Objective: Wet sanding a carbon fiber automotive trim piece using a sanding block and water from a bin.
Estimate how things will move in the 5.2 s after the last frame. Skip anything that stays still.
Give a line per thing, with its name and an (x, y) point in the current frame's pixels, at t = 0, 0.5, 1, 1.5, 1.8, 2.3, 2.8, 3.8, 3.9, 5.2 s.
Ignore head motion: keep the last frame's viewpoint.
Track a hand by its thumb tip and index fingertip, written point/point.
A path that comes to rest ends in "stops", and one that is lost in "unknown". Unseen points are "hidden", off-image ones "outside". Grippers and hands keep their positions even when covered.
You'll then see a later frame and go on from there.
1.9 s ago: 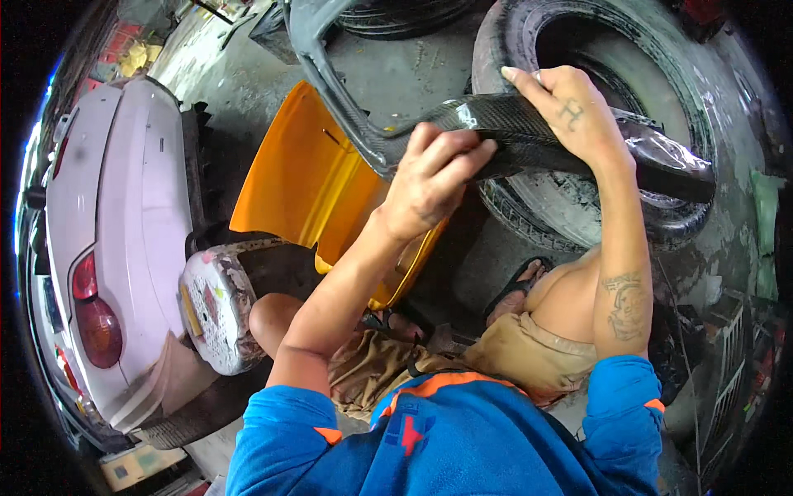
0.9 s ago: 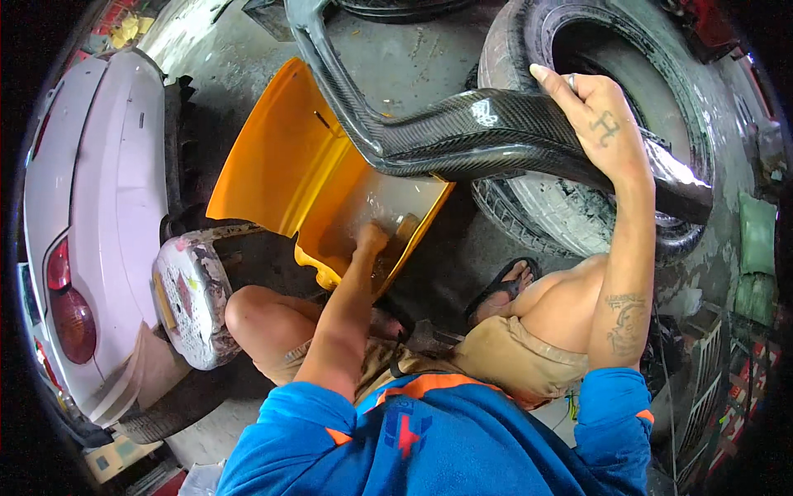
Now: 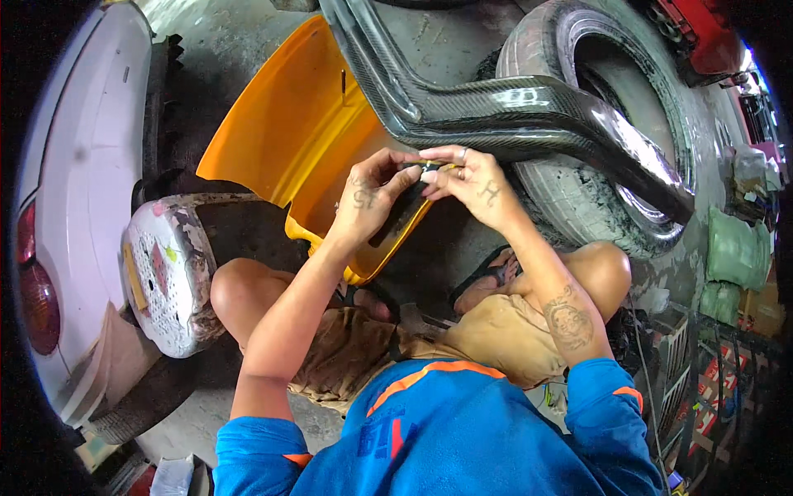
dark sandpaper-wrapped sanding pad: (429, 169) (423, 180) (422, 183) (435, 192) (427, 195) (429, 195) (428, 191) (450, 186) (446, 187) (441, 186)
thin brown flat strip: (396, 216) hidden hidden hidden hidden hidden hidden (423, 170) (419, 169) (400, 233)
left hand: (416, 170)/(415, 164) (418, 191)/(426, 170) (419, 189)/(425, 172) (422, 201)/(429, 192) (417, 199)/(429, 190) (420, 201)/(428, 190) (432, 197)/(436, 179) (435, 176)/(437, 167) (432, 175)/(433, 165) (431, 174)/(439, 155)
right hand: (428, 175)/(423, 153) (490, 418)/(454, 399) outside outside outside outside (453, 366)/(421, 327) (462, 182)/(471, 180) (459, 182)/(465, 177) (457, 181)/(465, 169)

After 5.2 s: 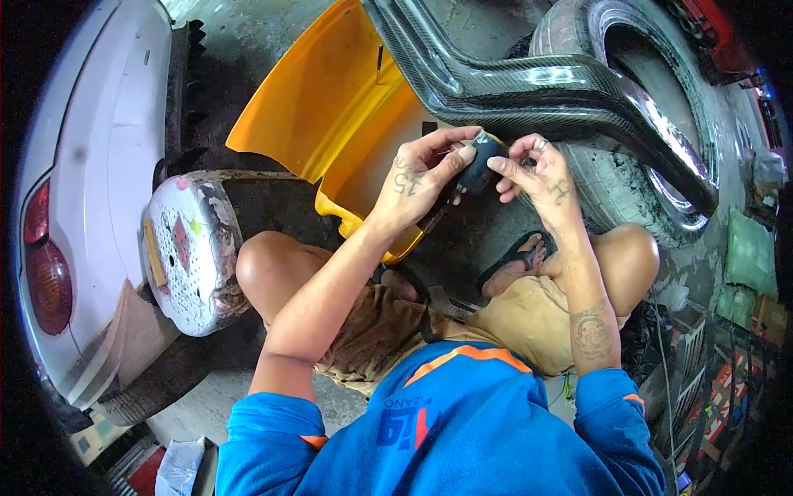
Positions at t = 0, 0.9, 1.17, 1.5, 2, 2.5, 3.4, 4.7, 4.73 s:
dark sandpaper-wrapped sanding pad: (480, 162) (495, 159) (494, 160) (502, 152) (486, 153) (485, 166) stops
thin brown flat strip: (439, 208) (477, 151) (477, 152) (457, 144) (432, 150) (431, 188) (466, 143) (467, 156) (466, 156)
left hand: (472, 149)/(478, 132) (484, 160)/(479, 136) (484, 163)/(480, 135) (474, 143)/(471, 117) (474, 155)/(466, 156) (448, 137)/(451, 140) (472, 153)/(470, 135) (481, 162)/(478, 133) (481, 162)/(478, 134)
right hand: (496, 159)/(502, 147) (504, 156)/(501, 151) (504, 155)/(502, 152) (516, 152)/(515, 147) (507, 152)/(497, 143) (496, 159)/(490, 140) (486, 167)/(488, 142) (497, 157)/(497, 152) (497, 158)/(497, 152)

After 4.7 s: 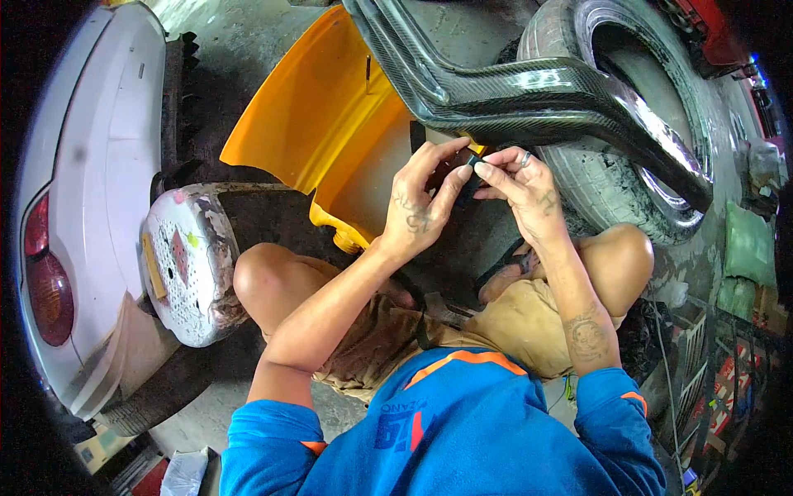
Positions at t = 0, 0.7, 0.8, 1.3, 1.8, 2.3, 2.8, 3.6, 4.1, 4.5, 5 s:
dark sandpaper-wrapped sanding pad: (471, 177) (470, 181) (470, 181) (465, 177) (468, 180) (466, 183) (468, 187) (472, 169) (508, 161) (567, 121) (560, 123)
thin brown flat strip: (454, 164) (461, 163) (461, 163) (454, 185) (447, 207) (440, 229) (440, 232) (450, 183) hidden hidden hidden
left hand: (468, 169)/(465, 141) (468, 169)/(469, 144) (467, 169)/(468, 144) (463, 165)/(466, 140) (467, 167)/(468, 143) (465, 166)/(471, 146) (466, 171)/(471, 149) (479, 183)/(481, 148) (508, 170)/(506, 145) (550, 124)/(567, 110) (538, 126)/(563, 111)
right hand: (485, 164)/(485, 158) (489, 164)/(482, 156) (490, 163)/(481, 154) (476, 179)/(472, 174) (490, 162)/(485, 158) (488, 164)/(482, 157) (488, 165)/(485, 162) (489, 173)/(480, 163) (526, 169)/(522, 142) (621, 59)/(620, 64) (588, 56)/(593, 82)

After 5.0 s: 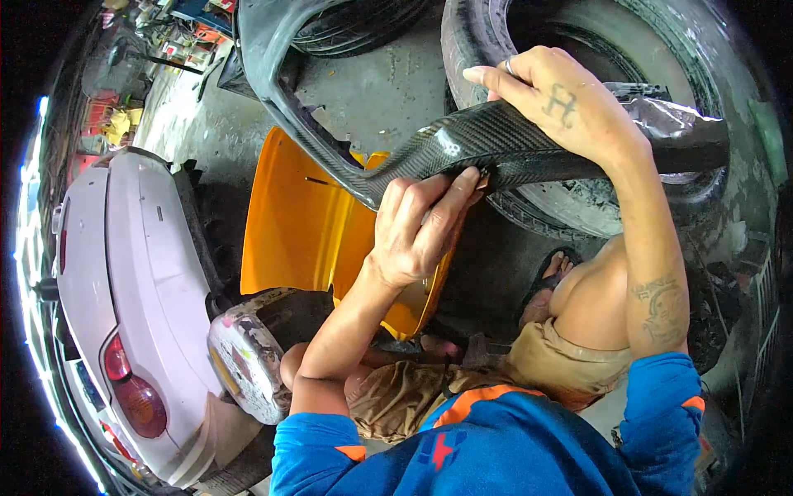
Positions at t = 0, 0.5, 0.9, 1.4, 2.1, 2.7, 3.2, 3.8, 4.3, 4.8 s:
carbon fiber trim piece: (477, 145) (479, 140) (484, 141) (480, 132) stops
left hand: (464, 188)/(471, 169) (466, 189)/(479, 172) (469, 196)/(485, 164) (480, 197)/(501, 157) (467, 193)/(488, 166) (480, 188)/(504, 167) (479, 187)/(492, 166) (478, 176)/(493, 160) (474, 190)/(493, 157) (469, 194)/(485, 164)
right hand: (478, 75)/(513, 92) (482, 70)/(506, 81) (487, 71)/(514, 76) (479, 66)/(504, 71) (481, 67)/(517, 85) (480, 65)/(515, 82) (477, 71)/(502, 75) (483, 67)/(510, 84) (480, 68)/(515, 88) (482, 72)/(506, 79)

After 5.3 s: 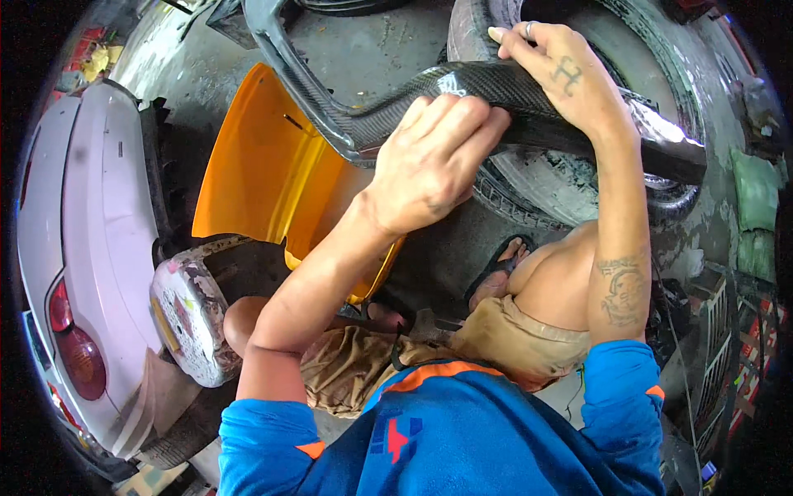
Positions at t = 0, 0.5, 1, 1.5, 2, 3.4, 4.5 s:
carbon fiber trim piece: (461, 97) (458, 115) (417, 115) (453, 109) (454, 118) stops
dark sandpaper-wrapped sanding pad: hidden hidden hidden hidden (407, 177) (397, 236) (393, 194)
left hand: (473, 145)/(499, 118) (381, 166)/(380, 149) (338, 235)/(335, 233) (405, 141)/(414, 120) (404, 190)/(408, 177) (373, 187)/(376, 182) (391, 209)/(387, 187)
right hand: (499, 37)/(515, 48) (495, 38)/(517, 56) (459, 26)/(480, 48) (498, 32)/(517, 52) (518, 20)/(520, 18) (404, 231)/(398, 213) (401, 194)/(401, 180)

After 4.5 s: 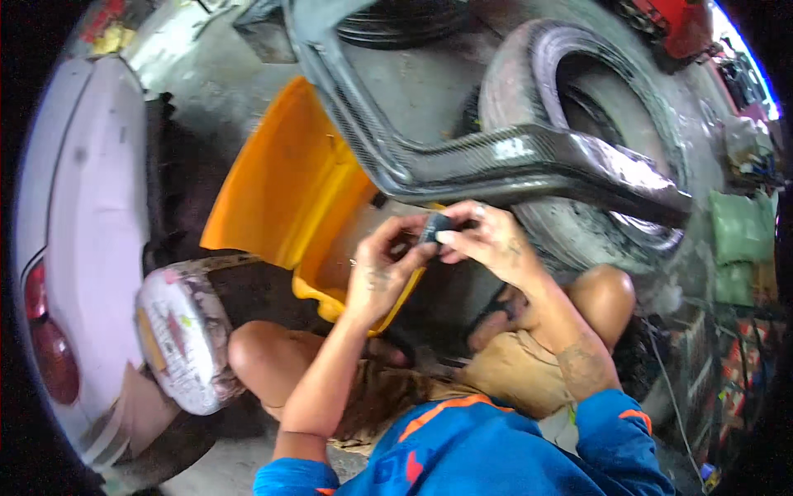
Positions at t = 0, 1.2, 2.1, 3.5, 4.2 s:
thin brown flat strip: hidden (419, 247) (391, 242) hidden hidden
left hand: (433, 245)/(428, 223) (430, 236)/(432, 217) (393, 212)/(399, 199) (430, 235)/(423, 203) (436, 240)/(430, 211)

